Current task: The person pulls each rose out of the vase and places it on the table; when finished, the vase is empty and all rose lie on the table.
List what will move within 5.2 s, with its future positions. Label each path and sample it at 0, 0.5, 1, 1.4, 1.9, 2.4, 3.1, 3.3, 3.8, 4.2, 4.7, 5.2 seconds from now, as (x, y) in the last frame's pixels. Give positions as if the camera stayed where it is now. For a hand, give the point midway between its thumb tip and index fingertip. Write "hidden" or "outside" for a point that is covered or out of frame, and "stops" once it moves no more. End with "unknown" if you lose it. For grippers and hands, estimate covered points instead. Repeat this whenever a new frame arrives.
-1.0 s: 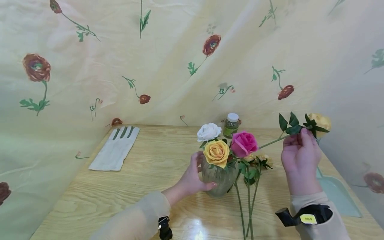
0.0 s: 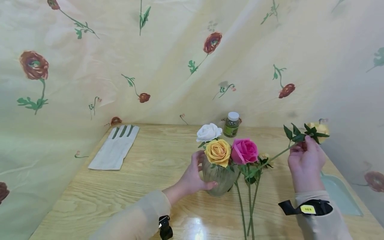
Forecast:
yellow rose: (306, 137) (291, 144) (278, 156) (273, 159) stops
pink rose: (244, 151) (244, 151) (244, 151) (244, 151) (244, 151) (244, 151) (244, 151) (244, 151) (244, 151) (245, 151) (245, 151) (253, 142)

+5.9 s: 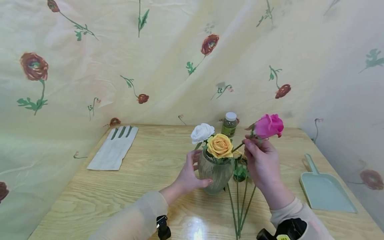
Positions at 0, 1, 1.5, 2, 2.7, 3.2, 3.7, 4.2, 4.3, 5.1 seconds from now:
pink rose: (268, 126) (307, 124) (319, 126) (331, 128) (329, 134) (320, 135) (299, 141) (286, 154) (283, 156) (277, 160)
right hand: (254, 139) (284, 133) (296, 132) (306, 133) (309, 135) (308, 140) (294, 150) (282, 163) (281, 165) (274, 171)

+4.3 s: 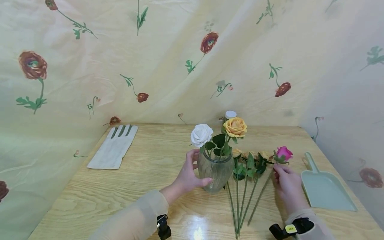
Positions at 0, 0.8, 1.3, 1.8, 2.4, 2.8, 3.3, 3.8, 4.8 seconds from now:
pink rose: (283, 154) (276, 158) stops
yellow rose: (235, 127) (235, 127) (235, 127) (235, 127) (235, 127) (235, 127) (235, 127) (235, 128) (242, 123)
right hand: (281, 163) (274, 170) (271, 170) (274, 170) (270, 160) (259, 151) (244, 144) (236, 142) (241, 136)

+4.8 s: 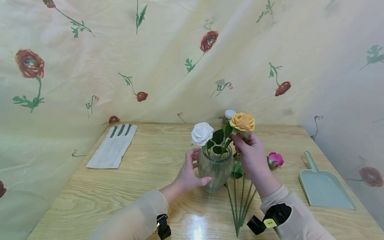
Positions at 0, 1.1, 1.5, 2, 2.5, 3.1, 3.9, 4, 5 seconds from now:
yellow rose: (242, 122) (290, 113) (304, 116) (325, 122) (327, 128) (302, 141) (288, 158) (287, 158) (278, 159)
right hand: (241, 135) (278, 124) (293, 125) (313, 128) (318, 133) (297, 147) (286, 165) (285, 166) (278, 167)

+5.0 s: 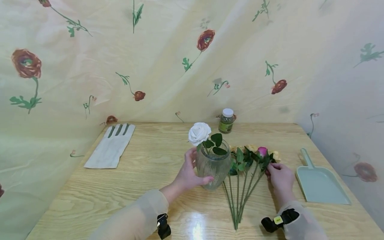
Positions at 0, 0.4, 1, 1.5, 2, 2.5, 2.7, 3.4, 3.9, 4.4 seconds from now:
white rose: (199, 133) (199, 133) (199, 133) (199, 133) (199, 133) (199, 133) (201, 132) (203, 136) (223, 120) (246, 109)
right hand: (275, 164) (278, 165) (269, 152) (249, 145) (229, 150) (219, 146) (216, 144) (217, 146) (226, 135) (240, 120)

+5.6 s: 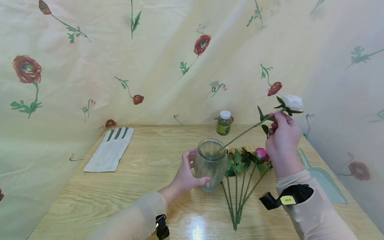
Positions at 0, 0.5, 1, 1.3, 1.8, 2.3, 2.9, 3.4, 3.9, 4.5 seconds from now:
white rose: (292, 103) (303, 112) (309, 121) (304, 132) (296, 149) (288, 160) (284, 164) stops
right hand: (282, 111) (294, 117) (300, 126) (296, 136) (291, 153) (285, 165) (282, 170) (280, 173) (281, 173) (279, 166)

